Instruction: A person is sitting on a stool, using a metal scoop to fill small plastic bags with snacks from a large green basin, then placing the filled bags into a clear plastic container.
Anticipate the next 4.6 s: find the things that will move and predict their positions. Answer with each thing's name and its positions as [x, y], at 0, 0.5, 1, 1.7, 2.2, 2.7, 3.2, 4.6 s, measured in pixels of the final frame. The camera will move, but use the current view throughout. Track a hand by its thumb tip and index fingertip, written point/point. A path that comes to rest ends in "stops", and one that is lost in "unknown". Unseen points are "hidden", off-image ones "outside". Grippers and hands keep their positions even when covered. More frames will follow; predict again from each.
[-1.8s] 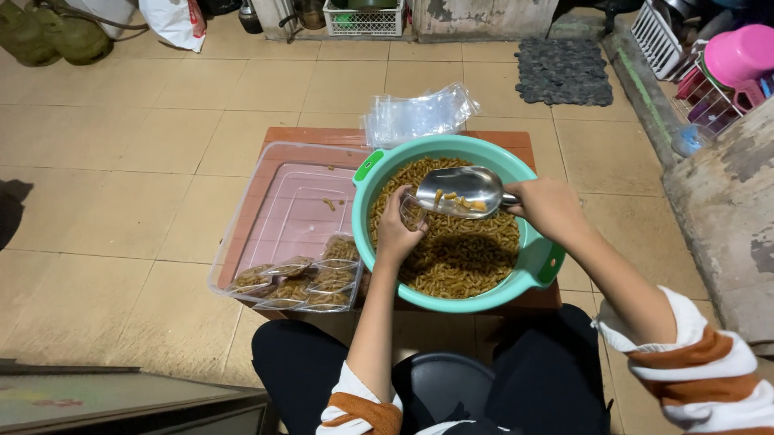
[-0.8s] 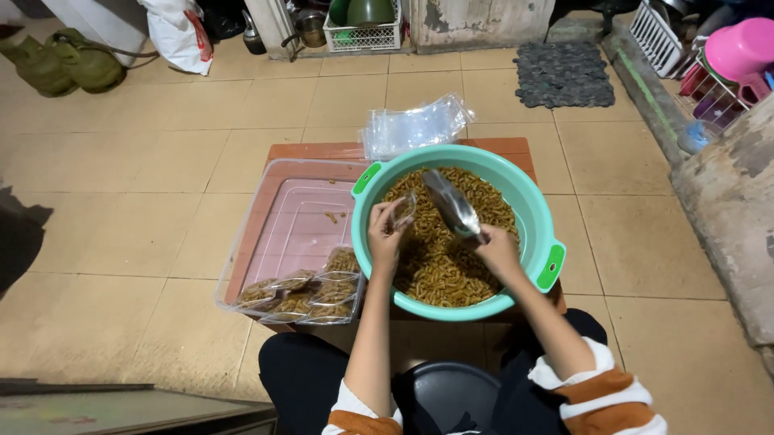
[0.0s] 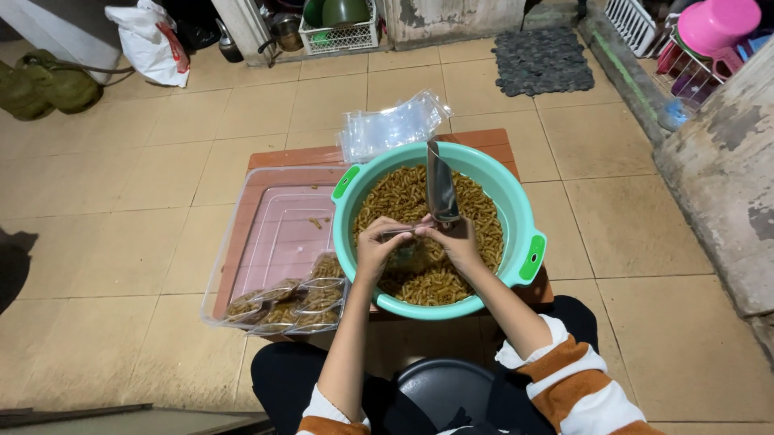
metal scoop: [441, 188] [437, 189] [430, 198] [420, 196] [416, 197] [409, 204] [406, 208] [402, 211]
small clear plastic snack bag: [409, 249] [412, 245] [374, 237] [233, 276] [241, 283] [238, 282] stops
left hand: [413, 234]/[409, 223] [399, 223]/[400, 217] [352, 233]/[360, 223] [208, 274]/[220, 266] [224, 284]/[228, 279] [224, 283]/[222, 273] [212, 291]/[212, 284] [211, 294]/[201, 275]
right hand: [414, 231]/[421, 218] [423, 218]/[427, 213] [416, 229]/[425, 220] [430, 232]/[434, 216] [437, 233]/[437, 219] [437, 239]/[430, 220] [435, 239]/[428, 223] [434, 241]/[428, 228]

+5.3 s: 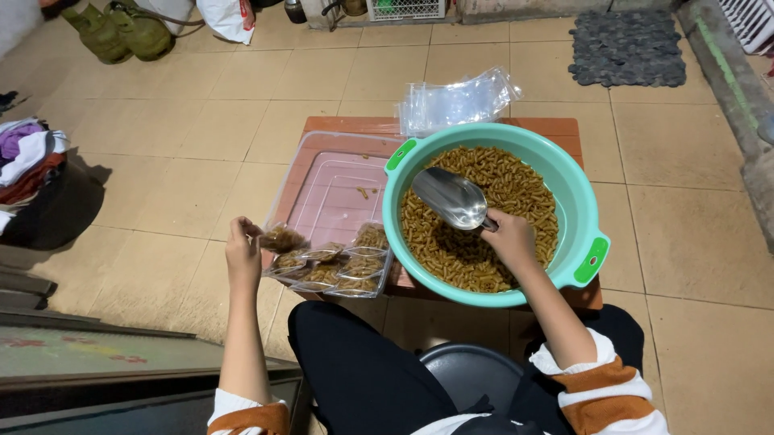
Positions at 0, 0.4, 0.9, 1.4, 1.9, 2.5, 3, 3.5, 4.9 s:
metal scoop: [453, 199] [451, 202] [449, 203] [450, 205] [450, 205] [449, 205] [451, 204] [470, 177] [445, 191]
left hand: [258, 238]/[249, 224] [276, 236]/[274, 228] [275, 242]/[276, 235] [274, 242]/[275, 230] [271, 241]/[273, 219] [265, 247]/[262, 225] [234, 256]/[238, 239] [383, 246]/[385, 239] [434, 236]/[429, 214]
right hand: [485, 231]/[481, 224] [487, 230]/[480, 222] [485, 233]/[479, 221] [485, 235]/[479, 224] [486, 234]/[480, 225] [483, 234]/[480, 226] [484, 231]/[481, 224] [485, 219]/[487, 211] [483, 185]/[477, 174]

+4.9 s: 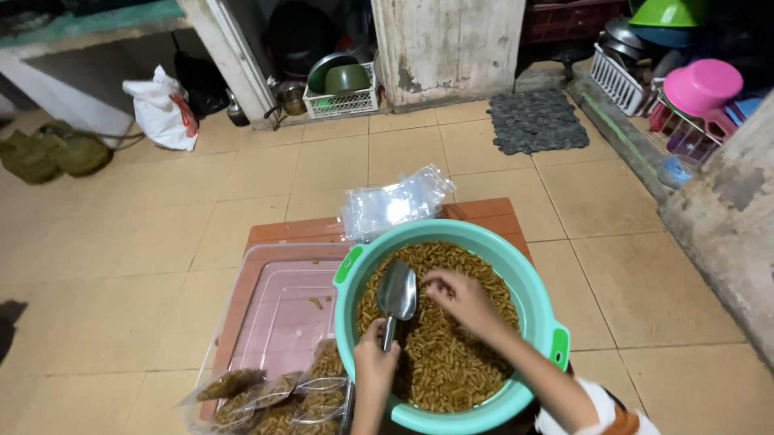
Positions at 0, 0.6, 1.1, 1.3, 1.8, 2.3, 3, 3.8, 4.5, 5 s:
metal scoop: [397, 294] [402, 314] [401, 320] [400, 322] [410, 327] [424, 327] [427, 338] [433, 334] [429, 326] [429, 325]
small clear plastic snack bag: hidden hidden [379, 198] [375, 188] [410, 268] [400, 302] [388, 317] [385, 327] [372, 317] [366, 313]
left hand: [394, 345]/[385, 321] [385, 327]/[377, 319] [387, 327]/[386, 324] [385, 328]/[384, 321] [399, 336]/[396, 329] [414, 330]/[411, 316] [431, 366]/[387, 285] [409, 358]/[397, 300] [391, 336]/[406, 309] [400, 328]/[403, 309]
right hand: [430, 291]/[423, 279] [368, 235]/[359, 178] [362, 231]/[361, 182] [358, 213]/[364, 164] [421, 261]/[438, 250] [439, 331]/[422, 292] [418, 325]/[407, 312] [406, 356]/[391, 349] [392, 366]/[386, 351] [395, 365]/[390, 317]

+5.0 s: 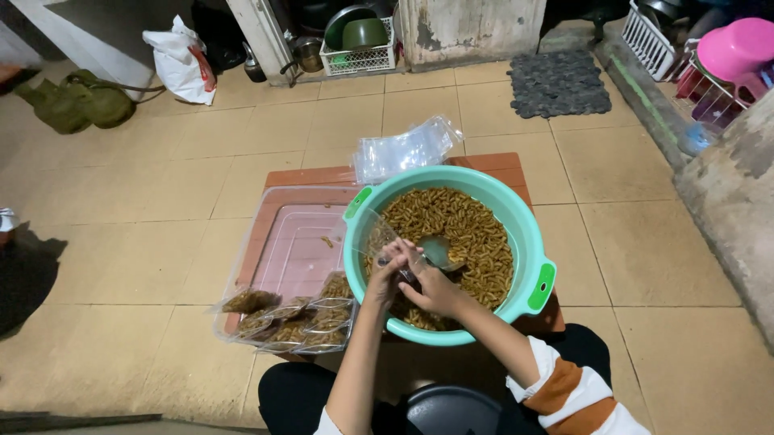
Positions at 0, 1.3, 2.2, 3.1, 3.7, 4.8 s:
metal scoop: [433, 254] [430, 250] [429, 248] [411, 258] [410, 260] [418, 261]
small clear plastic snack bag: [375, 239] [375, 247] [383, 252] [398, 239] [396, 243] [482, 254]
left hand: [406, 254]/[410, 240] [403, 248]/[401, 230] [401, 254]/[394, 227] [367, 259]/[367, 224] [387, 261]/[383, 225] [396, 263]/[386, 258]
right hand: [399, 285]/[397, 241] [390, 262]/[409, 220] [405, 250]/[404, 226] [414, 241]/[414, 222] [412, 245]/[417, 221] [506, 225]/[490, 213]

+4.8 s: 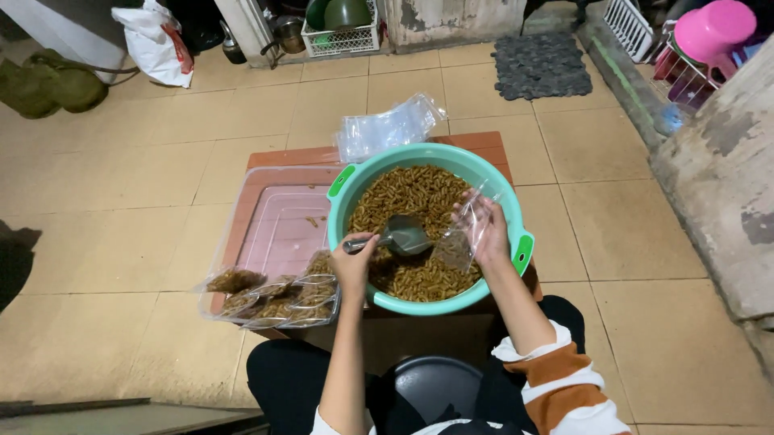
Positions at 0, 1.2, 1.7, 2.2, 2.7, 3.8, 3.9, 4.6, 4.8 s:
metal scoop: [402, 237] [425, 233] [414, 216] [392, 205] [409, 212] [407, 231] [408, 226] [379, 214] [388, 215]
small clear plastic snack bag: [464, 230] [465, 228] [476, 219] [459, 235] [458, 242] [454, 234] stops
left hand: [380, 239]/[370, 234] [399, 258]/[394, 256] [391, 250]/[384, 244] [351, 244]/[346, 231] [350, 209]/[357, 208] [366, 246]/[370, 250] [366, 246]/[371, 245] [332, 245]/[330, 235] [336, 241]/[335, 231]
right hand: [487, 200]/[473, 189] [448, 232]/[462, 197] [459, 220]/[482, 192] [441, 238]/[448, 209] [439, 247]/[443, 207] stops

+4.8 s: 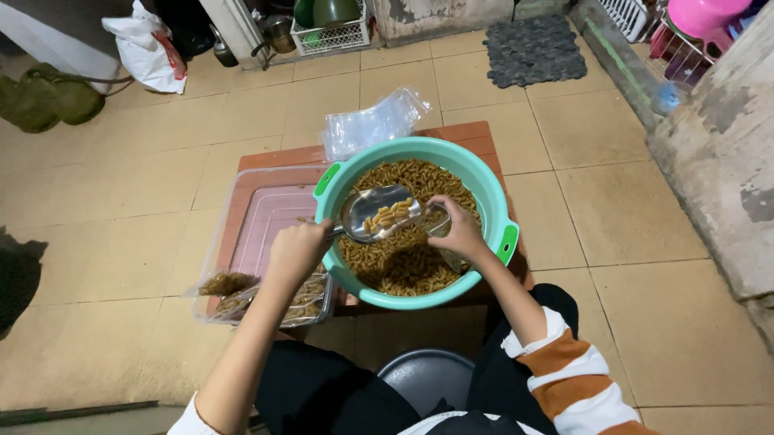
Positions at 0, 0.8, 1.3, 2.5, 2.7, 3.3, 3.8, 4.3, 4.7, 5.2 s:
metal scoop: [377, 214] [386, 212] [386, 242] [372, 209] [391, 212] [387, 207] [379, 247] [392, 230] [372, 217] [398, 218]
left hand: [327, 243]/[325, 232] [327, 217]/[331, 220] [352, 251]/[358, 256] [327, 240]/[326, 233] [331, 227]/[335, 227] [329, 222]/[334, 225] [351, 263]/[356, 269] [348, 255]/[352, 256] [330, 250]/[330, 244] [340, 221]/[346, 224]
right hand: [430, 240]/[429, 205] [430, 235]/[432, 202] [437, 223]/[449, 194] [433, 235]/[436, 200] [437, 243]/[430, 202] [435, 235]/[433, 198] [434, 231]/[437, 197] [432, 230]/[438, 197] [431, 234]/[433, 199] [435, 247]/[427, 204]

